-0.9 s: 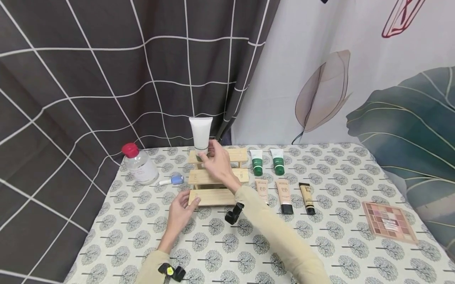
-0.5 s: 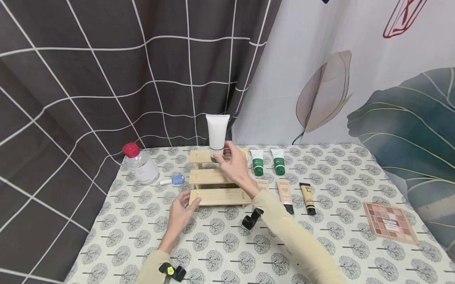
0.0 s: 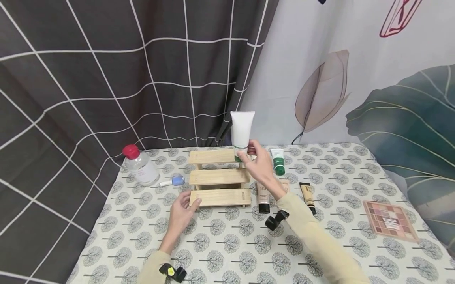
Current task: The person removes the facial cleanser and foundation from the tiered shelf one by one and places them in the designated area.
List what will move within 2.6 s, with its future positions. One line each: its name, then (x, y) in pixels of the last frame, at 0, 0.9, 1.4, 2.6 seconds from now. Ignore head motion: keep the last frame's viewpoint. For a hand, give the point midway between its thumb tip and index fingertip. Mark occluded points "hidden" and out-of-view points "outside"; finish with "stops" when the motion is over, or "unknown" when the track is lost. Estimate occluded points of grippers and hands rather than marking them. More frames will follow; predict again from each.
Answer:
white facial cleanser tube with green cap: (242, 133) (288, 141) (303, 149) (296, 160)
right hand: (243, 149) (291, 158) (306, 163) (305, 169)

